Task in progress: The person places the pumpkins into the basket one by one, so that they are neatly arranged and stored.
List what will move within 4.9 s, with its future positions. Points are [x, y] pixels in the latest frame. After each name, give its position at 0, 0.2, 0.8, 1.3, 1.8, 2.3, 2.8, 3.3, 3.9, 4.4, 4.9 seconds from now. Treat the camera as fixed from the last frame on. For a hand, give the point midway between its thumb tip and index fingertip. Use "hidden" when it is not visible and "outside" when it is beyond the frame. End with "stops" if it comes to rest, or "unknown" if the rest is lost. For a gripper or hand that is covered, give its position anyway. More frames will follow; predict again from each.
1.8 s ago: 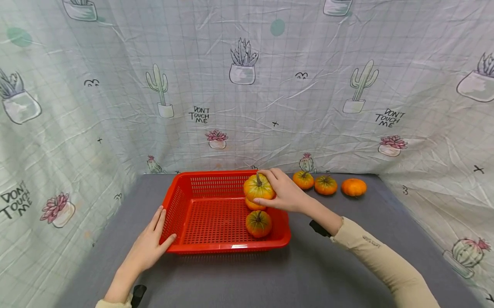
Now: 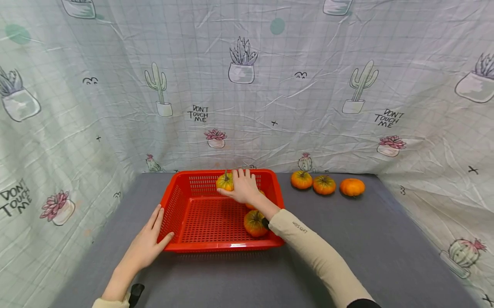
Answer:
small orange-green pumpkin: [227, 184] [228, 185] [230, 189] [232, 190] [231, 204] [230, 201] stops
right hand: [224, 181] [224, 183] [225, 186] [227, 187] [227, 192] [228, 200] [231, 198] [233, 192] [262, 199] [294, 205] [321, 200]

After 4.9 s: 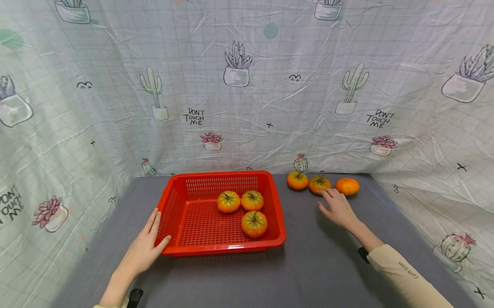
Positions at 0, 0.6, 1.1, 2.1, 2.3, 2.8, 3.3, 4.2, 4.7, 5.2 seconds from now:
small orange-green pumpkin: [347, 187] [347, 187] [346, 186] [357, 193] [358, 194] [361, 195] [361, 198] [357, 197] [346, 196] [330, 196]
right hand: [316, 199] [334, 197] [344, 194] [357, 193] [357, 194] [358, 196] [359, 197] [353, 198] [341, 197] [326, 196]

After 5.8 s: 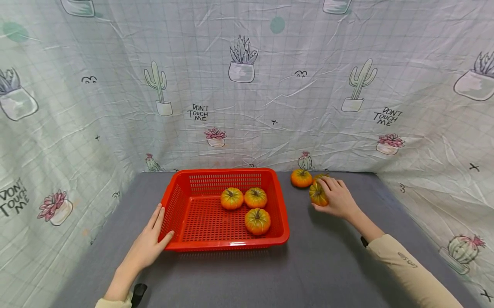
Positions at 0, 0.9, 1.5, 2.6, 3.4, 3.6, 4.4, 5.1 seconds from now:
small orange-green pumpkin: [320, 193] [295, 187] [274, 182] [237, 195] [233, 206] [233, 207] [231, 215] [231, 222]
right hand: [314, 194] [288, 188] [267, 182] [229, 197] [227, 208] [226, 209] [226, 216] [228, 220]

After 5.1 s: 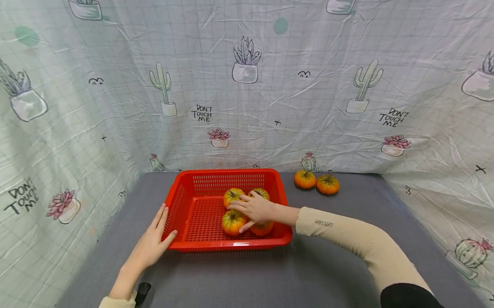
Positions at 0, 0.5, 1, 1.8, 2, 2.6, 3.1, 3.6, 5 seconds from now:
right hand: [231, 220] [237, 216] [257, 205] [284, 204] [293, 203] [316, 198] [328, 191] [329, 183] [325, 181]

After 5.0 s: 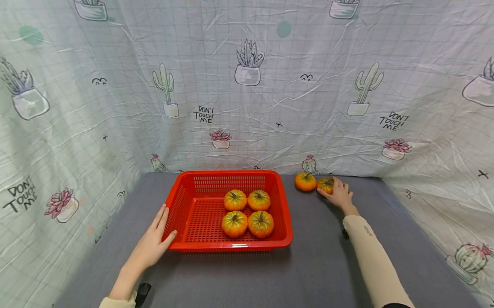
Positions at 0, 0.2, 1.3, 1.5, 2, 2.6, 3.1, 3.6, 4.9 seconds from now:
small orange-green pumpkin: [327, 187] [328, 187] [329, 188] [330, 189] [332, 189] [333, 192] [322, 192] [311, 192] [286, 188]
right hand: [325, 184] [326, 184] [326, 186] [328, 186] [329, 187] [329, 192] [318, 192] [307, 192] [279, 189]

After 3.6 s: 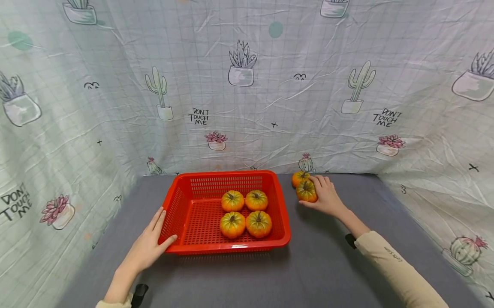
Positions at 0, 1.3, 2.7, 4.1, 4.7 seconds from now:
small orange-green pumpkin: [307, 191] [281, 188] [242, 180] [210, 184] [208, 191]
right hand: [303, 191] [276, 189] [235, 181] [205, 183] [201, 190]

